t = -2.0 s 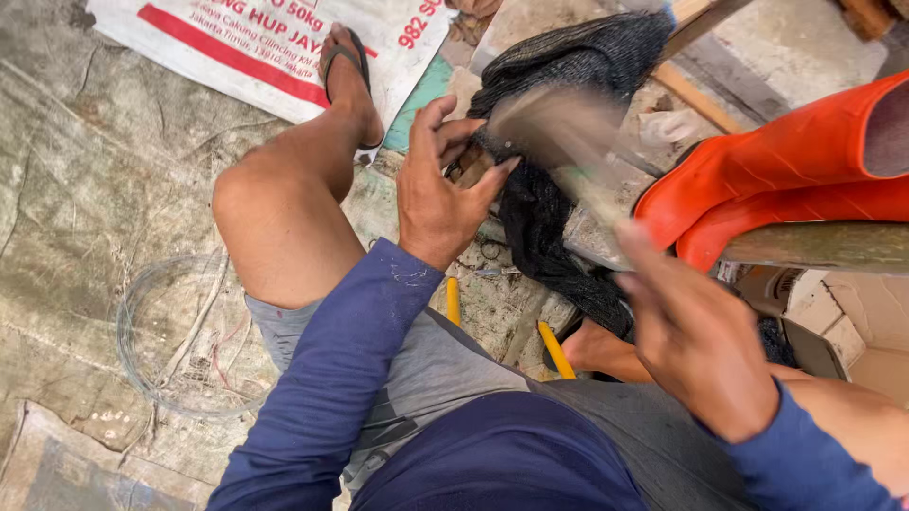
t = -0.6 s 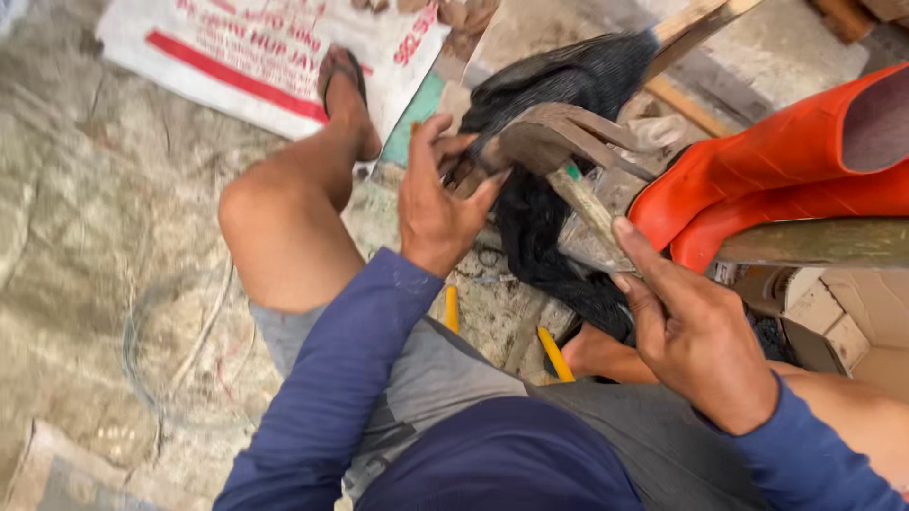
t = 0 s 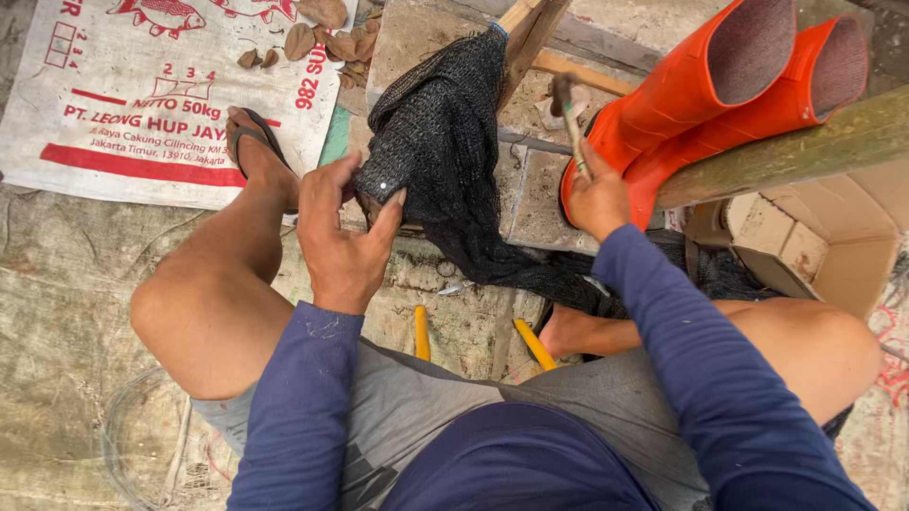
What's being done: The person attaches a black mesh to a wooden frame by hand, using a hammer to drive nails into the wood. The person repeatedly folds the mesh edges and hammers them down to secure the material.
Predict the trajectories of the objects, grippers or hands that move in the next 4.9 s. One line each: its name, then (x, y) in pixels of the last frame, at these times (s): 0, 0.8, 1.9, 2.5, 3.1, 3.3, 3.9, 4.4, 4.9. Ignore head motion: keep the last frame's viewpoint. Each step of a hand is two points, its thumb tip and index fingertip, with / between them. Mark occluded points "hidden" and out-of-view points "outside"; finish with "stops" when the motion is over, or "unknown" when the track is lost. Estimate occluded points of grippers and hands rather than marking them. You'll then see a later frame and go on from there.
claw hammer with wooden handle: (572, 128) (528, 151) stops
black mesh netting: (440, 142) (431, 142) (541, 224) (529, 171) (410, 145) (414, 156) (462, 185) (479, 187) (439, 188)
wooden frame: (469, 121) (451, 121) (513, 238) (473, 235) (422, 187) (421, 190) (427, 204) stops
left hand: (396, 198)/(354, 156) (400, 187)/(367, 152) (437, 297)/(417, 233) (369, 183)/(351, 142) (298, 140)/(317, 130) (302, 150)/(320, 143) (399, 187)/(406, 201) (399, 201)/(408, 201) (407, 226)/(412, 226)
right hand: (580, 174)/(582, 140) (494, 137)/(464, 131) (667, 97)/(630, 115) (660, 116)/(647, 117) (529, 200)/(549, 184) (528, 208)/(554, 195) (542, 195)/(542, 202) (572, 175)/(576, 171) (462, 226)/(462, 211)

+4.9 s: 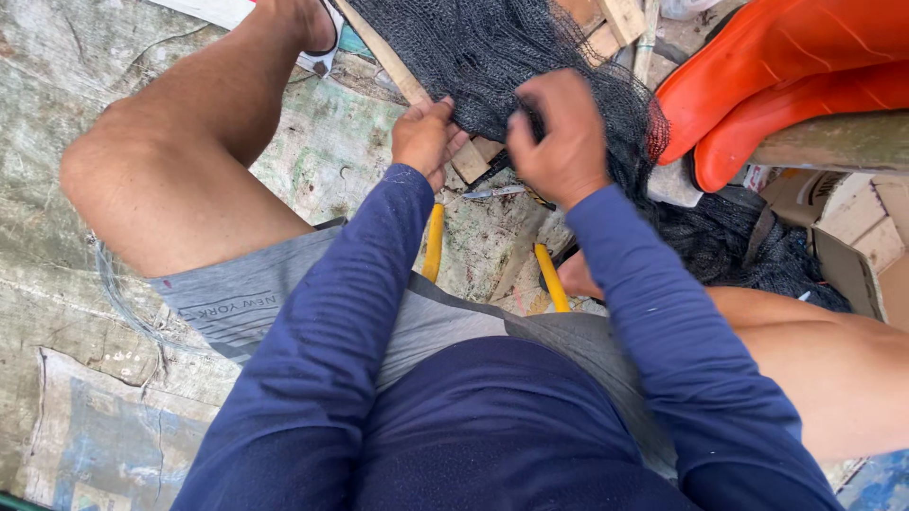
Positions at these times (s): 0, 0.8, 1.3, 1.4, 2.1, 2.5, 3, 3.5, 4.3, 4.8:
black mesh netting: (504, 57) (492, 80) (493, 93) (495, 93) (508, 110) (509, 114) (497, 110) (496, 88) (534, 83) (546, 70)
wooden frame: (490, 78) (522, 62) (514, 74) (519, 79) (501, 98) (503, 99) (498, 93) (503, 66) stops
left hand: (449, 101)/(456, 103) outside/(366, 15) unknown
right hand: (522, 122)/(530, 100) (488, 169)/(467, 143) (496, 179)/(478, 162) (497, 180)/(478, 163) (506, 186)/(493, 172) (502, 191)/(491, 182) (505, 194)/(495, 183) (588, 103)/(579, 111) (650, 90)/(647, 68) (564, 196)/(593, 195)

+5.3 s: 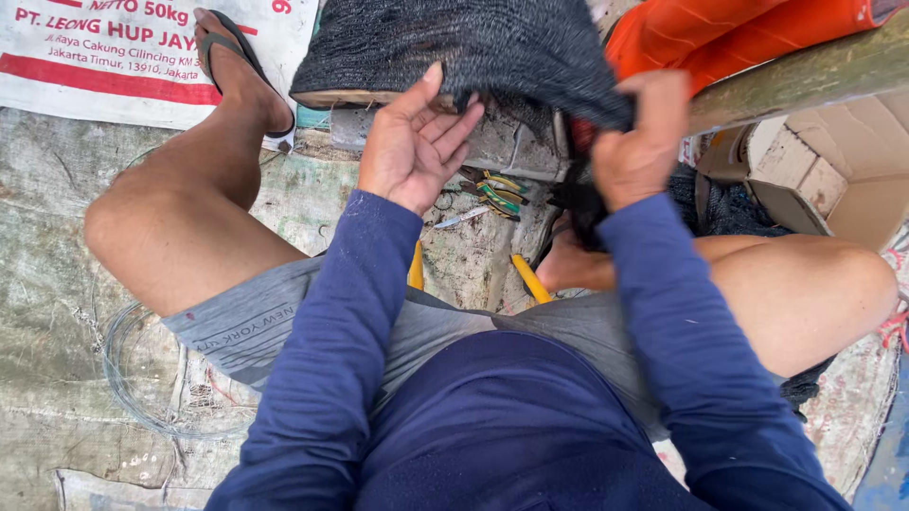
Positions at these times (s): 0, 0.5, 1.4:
black mesh netting: (476, 50) (555, 29) (435, 54)
wooden frame: (412, 78) (440, 66) (389, 99)
left hand: (432, 70)/(455, 89) (411, 46)/(443, 61) (350, 79)/(389, 93)
right hand: (621, 121)/(628, 94) (727, 76)/(725, 27) (425, 135)/(402, 104)

